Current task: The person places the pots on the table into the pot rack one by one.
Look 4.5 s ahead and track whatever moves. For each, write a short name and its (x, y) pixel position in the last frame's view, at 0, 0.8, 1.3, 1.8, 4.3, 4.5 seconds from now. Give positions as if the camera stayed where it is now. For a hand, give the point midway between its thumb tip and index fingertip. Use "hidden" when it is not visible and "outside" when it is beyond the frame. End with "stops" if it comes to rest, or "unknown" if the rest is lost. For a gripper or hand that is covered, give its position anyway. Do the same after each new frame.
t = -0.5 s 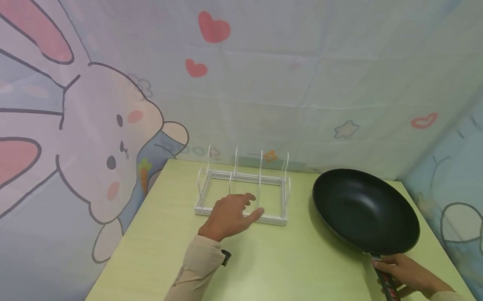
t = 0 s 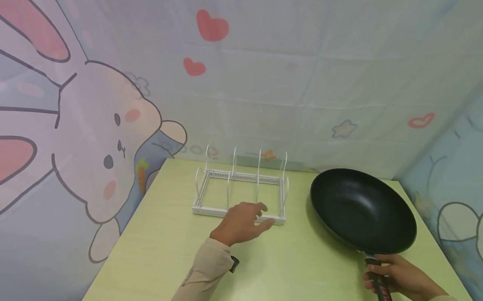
black wok with handle: (363, 211) (359, 208) (361, 209) (364, 209) (373, 157) (372, 150)
left hand: (267, 213) (334, 272) (341, 281) (335, 283) unknown
right hand: (357, 260) (334, 249) (331, 241) (327, 240) (314, 220) (315, 218)

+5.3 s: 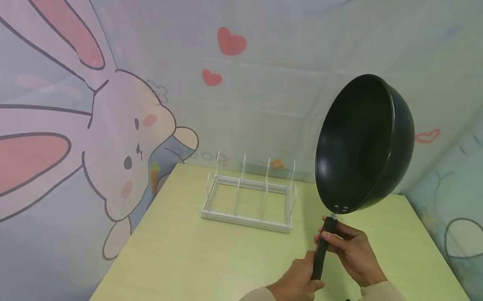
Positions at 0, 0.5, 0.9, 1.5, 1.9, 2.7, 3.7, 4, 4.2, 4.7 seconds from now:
black wok with handle: (364, 144) (354, 140) (349, 137) (327, 135) (304, 139) (293, 148) (279, 168) (278, 173) stops
left hand: (317, 264) (309, 260) (306, 257) (292, 255) (276, 258) (271, 261) (264, 272) (263, 273) stops
right hand: (315, 222) (307, 219) (303, 217) (286, 214) (270, 217) (264, 221) (255, 233) stops

